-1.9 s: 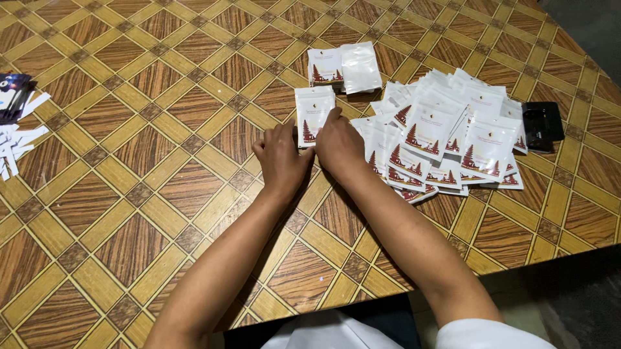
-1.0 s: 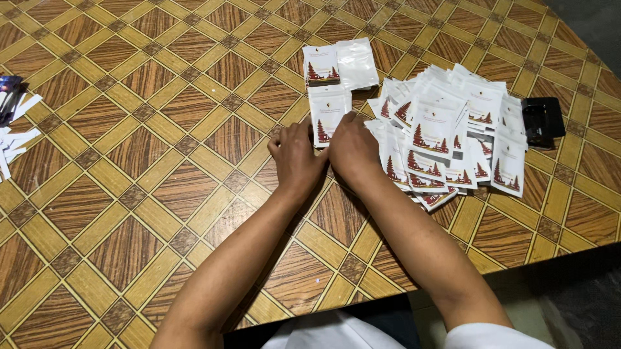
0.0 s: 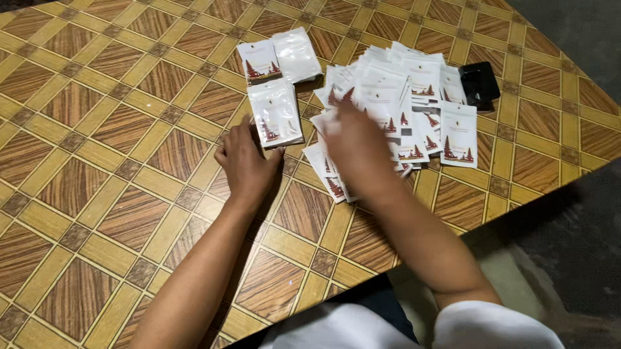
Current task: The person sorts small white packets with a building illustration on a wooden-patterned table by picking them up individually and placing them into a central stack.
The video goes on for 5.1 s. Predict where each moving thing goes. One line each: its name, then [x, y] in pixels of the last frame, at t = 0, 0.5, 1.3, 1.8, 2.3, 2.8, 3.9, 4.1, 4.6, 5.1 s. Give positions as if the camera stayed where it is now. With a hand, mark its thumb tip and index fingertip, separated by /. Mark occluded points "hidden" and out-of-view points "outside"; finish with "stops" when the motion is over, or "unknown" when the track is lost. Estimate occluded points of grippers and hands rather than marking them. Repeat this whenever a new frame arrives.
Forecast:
white packet with temple print: [458, 135] [451, 122] [229, 185] [235, 186] [245, 189] hidden hidden hidden hidden hidden
white packet with temple print: [380, 105] [380, 105] [380, 105] [379, 102] [344, 92] [246, 183] [250, 177] [256, 182] stops
white packet with temple print: hidden hidden hidden hidden hidden [374, 94] [374, 94] [372, 88] [370, 96] [302, 137]
left hand: [280, 154]/[247, 118] [251, 184]/[216, 145] [216, 177]/[255, 161] [199, 179]/[263, 162] [214, 182]/[267, 168] [244, 179]/[263, 182] [261, 192]/[250, 182] [260, 198]/[251, 184] [255, 204]/[247, 166] [238, 179]/[255, 159]
right hand: [321, 127]/[337, 112] [438, 146]/[459, 137] [259, 245]/[245, 218] [359, 125]/[395, 95] [337, 132]/[357, 99] [247, 224]/[251, 193] [333, 120]/[342, 85] [338, 124]/[373, 87] [354, 118]/[368, 113] [307, 147]/[316, 153]

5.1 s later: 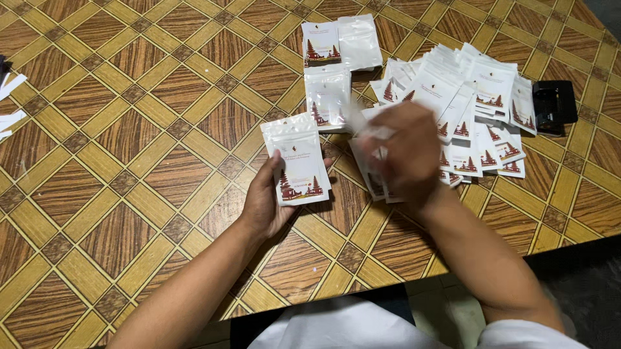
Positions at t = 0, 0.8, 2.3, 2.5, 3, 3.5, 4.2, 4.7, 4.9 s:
white packet with temple print: [364, 124] [285, 163] [295, 173] [296, 175] [292, 172] hidden hidden hidden hidden
white packet with temple print: [434, 94] [434, 94] [431, 97] [423, 96] [364, 102] [292, 158] [297, 157] stops
left hand: [283, 156]/[302, 139] [242, 147]/[301, 142] [306, 179]/[316, 151] [310, 178]/[317, 152] [301, 171]/[310, 150] [299, 160]/[303, 160] [293, 161]/[290, 157] stops
right hand: [363, 136]/[372, 143] [293, 219]/[287, 205] [380, 121]/[415, 89] [381, 122]/[402, 114] [377, 106]/[384, 120] [288, 200]/[297, 195] [373, 112]/[379, 88] [415, 118]/[449, 99] [433, 113]/[445, 113]

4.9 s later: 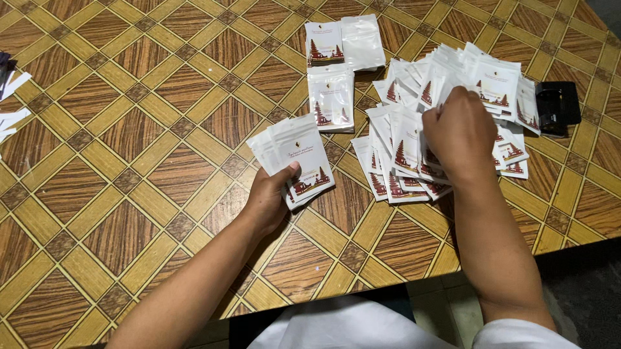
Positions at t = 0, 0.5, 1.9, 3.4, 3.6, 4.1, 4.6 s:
white packet with temple print: [451, 107] [303, 153] [295, 168] [294, 165] hidden hidden hidden
white packet with temple print: hidden [458, 114] [450, 88] [338, 151] [318, 169] [309, 174] [305, 170]
white packet with temple print: hidden hidden hidden [424, 101] [424, 101] [424, 101] [421, 84]
left hand: [298, 159]/[294, 155] [285, 162]/[286, 163] [287, 152]/[296, 152] [288, 154]/[305, 158] [306, 158]/[306, 157] [318, 166]/[310, 173] [309, 162]/[303, 164]
right hand: [437, 113]/[449, 114] [320, 175]/[320, 171] [425, 112]/[467, 91] [361, 124]/[362, 114] [335, 141]/[342, 128] [428, 77]/[451, 65] [396, 107]/[463, 55]

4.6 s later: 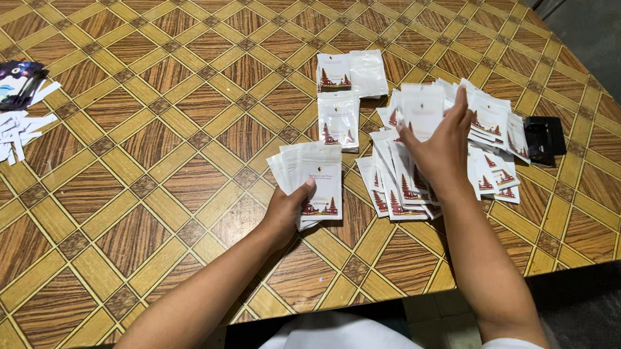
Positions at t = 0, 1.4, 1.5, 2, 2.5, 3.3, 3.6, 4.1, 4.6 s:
white packet with temple print: [423, 113] [317, 170] [318, 169] [316, 169] [314, 171] hidden hidden hidden hidden
white packet with temple print: hidden [434, 113] [434, 113] [436, 112] [424, 117] [311, 170] stops
left hand: [320, 176]/[314, 179] [315, 169]/[310, 169] [314, 170]/[306, 171] [309, 172]/[301, 169] [306, 173]/[300, 168] [286, 165]/[306, 160] [310, 173]/[311, 165] [306, 173]/[307, 170] [306, 178]/[305, 173]
right hand: [400, 132]/[460, 91] [336, 168]/[330, 162] [360, 151]/[360, 140] [408, 137]/[444, 102] [418, 140]/[423, 120] [307, 216]/[302, 167] [304, 225]/[305, 169] [314, 218]/[309, 166] [414, 156]/[442, 138]

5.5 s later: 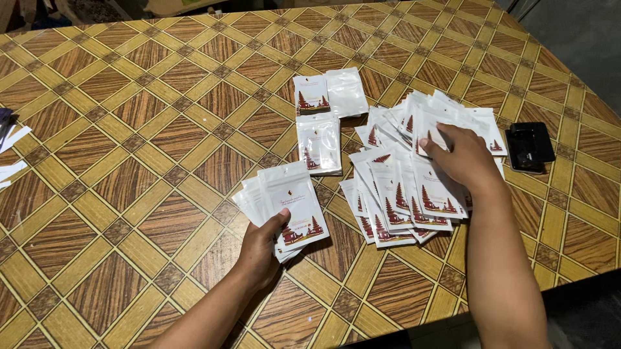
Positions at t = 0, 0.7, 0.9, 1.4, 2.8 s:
white packet with temple print: [464, 131] [459, 155] [457, 156] [440, 156] [302, 218]
left hand: [286, 213]/[290, 200] [288, 213]/[292, 200] [288, 213]/[291, 202] [287, 212]/[291, 200] [309, 214]/[301, 210]
right hand: [424, 140]/[438, 124] [450, 138]/[476, 121] [464, 139]/[483, 129] [465, 134]/[472, 124] [381, 137]/[422, 125]

